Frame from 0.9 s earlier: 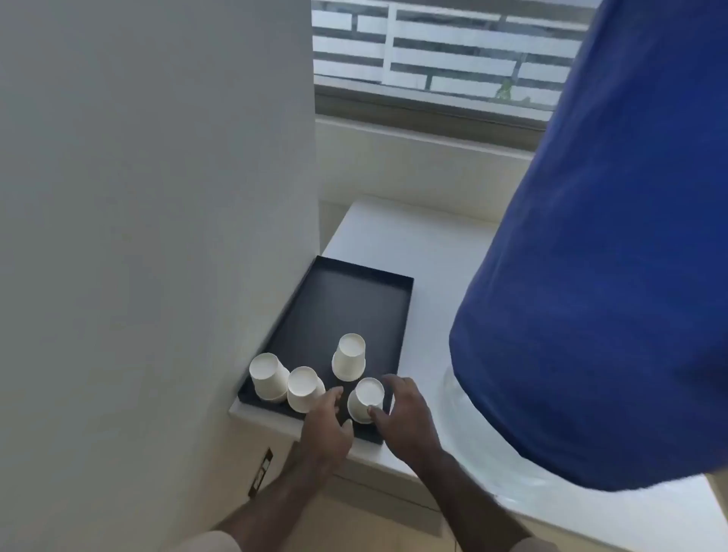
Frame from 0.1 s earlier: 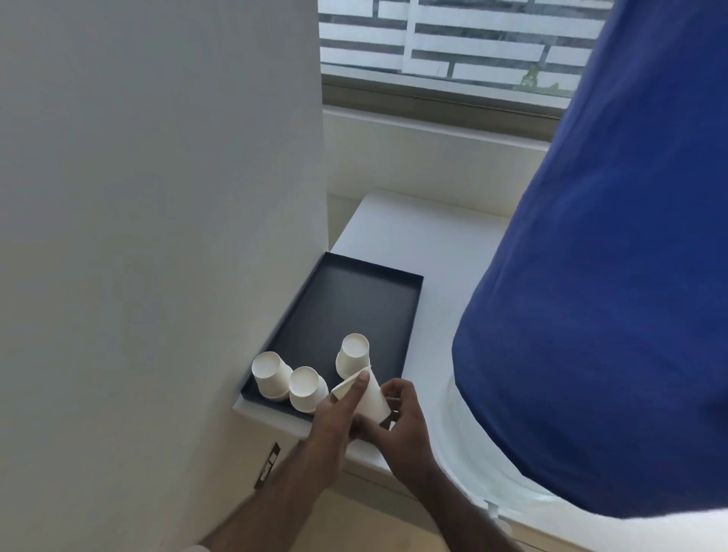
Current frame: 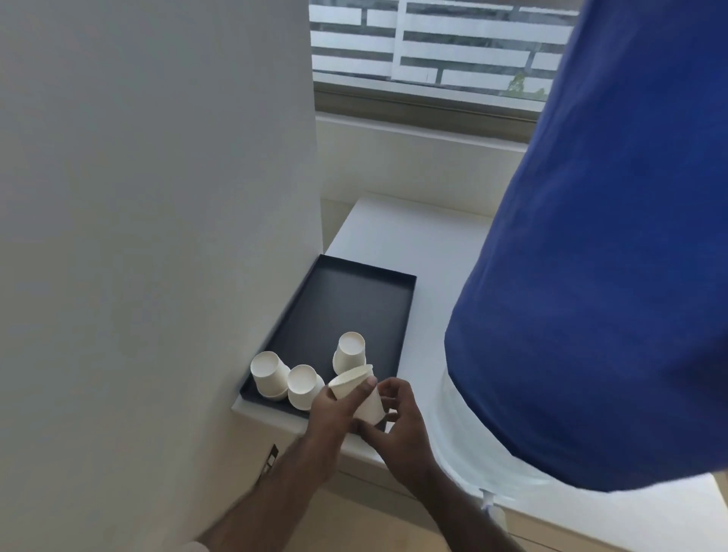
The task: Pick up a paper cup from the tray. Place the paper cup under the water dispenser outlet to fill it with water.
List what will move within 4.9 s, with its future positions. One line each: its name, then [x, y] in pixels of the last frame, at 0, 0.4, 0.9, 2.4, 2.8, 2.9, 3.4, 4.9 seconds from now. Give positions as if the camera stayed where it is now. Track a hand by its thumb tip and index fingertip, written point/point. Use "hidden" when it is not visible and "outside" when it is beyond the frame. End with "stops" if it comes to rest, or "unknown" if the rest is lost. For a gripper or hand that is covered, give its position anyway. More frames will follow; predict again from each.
white paper cup: [358, 393] [355, 442] [429, 538] [477, 521] stops
left hand: [377, 386]/[371, 383] [379, 473]/[359, 431] outside/[427, 514] [496, 544]/[466, 504] [494, 546]/[465, 505] [495, 546]/[465, 505] [495, 548]/[463, 505] [501, 551]/[468, 505]
right hand: [355, 429]/[377, 394] [374, 502]/[385, 451] [511, 547]/[508, 510] [510, 513]/[526, 541] [511, 515]/[529, 545] stops

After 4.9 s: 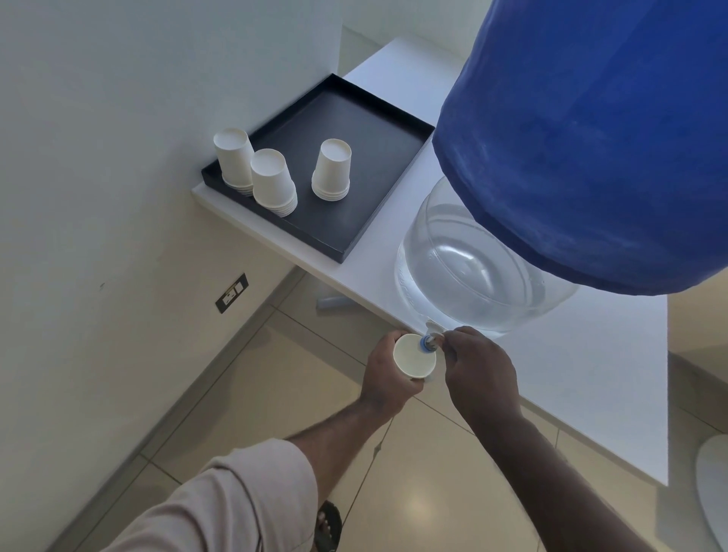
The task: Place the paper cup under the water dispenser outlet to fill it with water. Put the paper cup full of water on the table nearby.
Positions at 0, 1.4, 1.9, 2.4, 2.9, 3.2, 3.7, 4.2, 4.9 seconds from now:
white paper cup: [414, 356] [411, 355] [410, 354] [411, 356] [402, 373] [417, 392] [510, 425] [623, 408] [598, 387]
left hand: [428, 381]/[411, 340] [427, 381]/[410, 337] [424, 380]/[411, 337] [417, 384]/[410, 342] [404, 403]/[403, 359] [418, 422]/[424, 375] [509, 469]/[525, 413] [610, 444]/[625, 392] [582, 406]/[599, 369]
right hand: [451, 345]/[455, 366] [445, 356]/[439, 347] [445, 372]/[448, 347] [435, 367]/[424, 353] [425, 385]/[419, 371] [440, 404]/[433, 385] [541, 451]/[540, 425] [658, 439]/[653, 414] [628, 408]/[619, 393]

